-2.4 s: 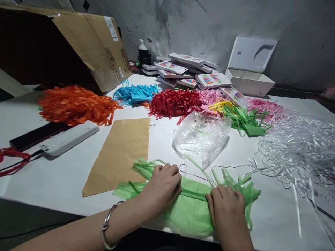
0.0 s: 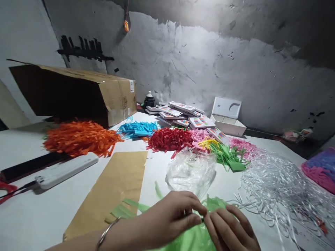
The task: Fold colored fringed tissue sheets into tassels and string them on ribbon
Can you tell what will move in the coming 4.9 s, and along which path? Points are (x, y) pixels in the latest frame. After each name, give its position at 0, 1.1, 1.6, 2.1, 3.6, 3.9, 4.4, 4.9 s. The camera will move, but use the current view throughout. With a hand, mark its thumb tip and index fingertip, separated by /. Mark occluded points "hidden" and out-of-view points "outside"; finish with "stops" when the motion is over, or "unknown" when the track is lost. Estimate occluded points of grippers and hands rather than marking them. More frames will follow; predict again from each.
green fringed tissue sheet: (196, 231) (187, 219) (195, 217) (196, 217) (192, 223) (191, 217) (190, 216) (186, 219)
left hand: (203, 223)/(209, 223) (192, 206)/(188, 210) (192, 201)/(193, 204) (193, 177)/(195, 180) (193, 176)/(196, 177) (199, 177)/(199, 177) (201, 177)/(198, 178) (202, 184)/(197, 186)

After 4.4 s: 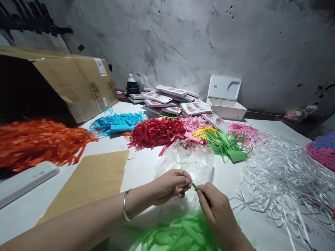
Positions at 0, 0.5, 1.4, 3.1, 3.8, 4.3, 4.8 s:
green fringed tissue sheet: (182, 231) (176, 236) outside outside (81, 174) stops
left hand: (193, 184)/(190, 183) (193, 199)/(188, 197) outside outside unknown
right hand: (200, 192)/(196, 198) (195, 200)/(191, 206) outside outside outside outside outside

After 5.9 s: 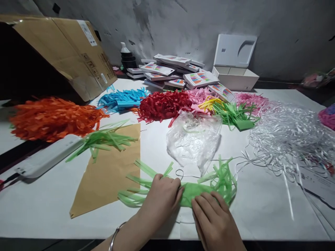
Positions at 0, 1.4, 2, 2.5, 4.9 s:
green fringed tissue sheet: (191, 193) (184, 199) (186, 202) (182, 203) outside
left hand: (179, 185)/(176, 194) (177, 195)/(180, 192) (172, 194)/(173, 201) (174, 199)/(178, 204) (184, 189)/(182, 198)
right hand: (201, 210)/(192, 203) (194, 201)/(190, 206) (206, 196)/(204, 202) (193, 200)/(190, 209) unknown

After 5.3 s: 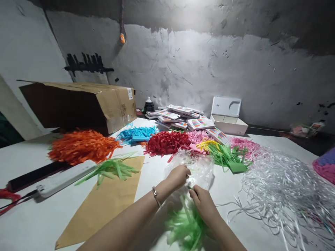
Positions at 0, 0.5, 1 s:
green fringed tissue sheet: (186, 222) (188, 222) (181, 228)
left hand: (193, 174)/(192, 171) (194, 171)/(193, 169) (190, 189)/(189, 188)

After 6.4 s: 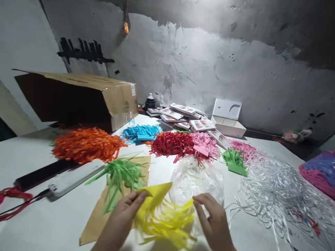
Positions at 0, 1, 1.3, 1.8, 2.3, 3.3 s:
stack of yellow fringed tissue: (162, 209) (160, 221) (167, 220) (166, 222) (166, 222) (168, 227)
left hand: (151, 194)/(154, 196) (164, 195)/(169, 204) (169, 203)/(172, 213) (169, 199)/(174, 209) (170, 202)/(175, 211) (169, 204)/(172, 217)
right hand: (194, 202)/(190, 199) (167, 205)/(164, 202) (169, 208)/(172, 214) (173, 213)/(169, 204) (175, 209)/(171, 209) (177, 210)/(179, 215)

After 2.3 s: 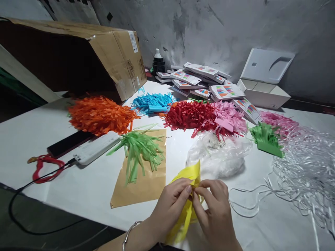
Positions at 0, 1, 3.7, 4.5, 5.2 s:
stack of yellow fringed tissue: (187, 197) (190, 203) (251, 130) stops
yellow fringed tissue sheet: hidden hidden (264, 221) outside (221, 225)
left hand: (193, 186)/(199, 194) (192, 189)/(196, 200) (256, 200)/(263, 206) (258, 240)/(253, 246) (207, 222)/(207, 215)
right hand: (199, 192)/(194, 193) (203, 195)/(205, 202) (282, 213)/(271, 205) (266, 232)/(265, 226) (263, 245)/(245, 223)

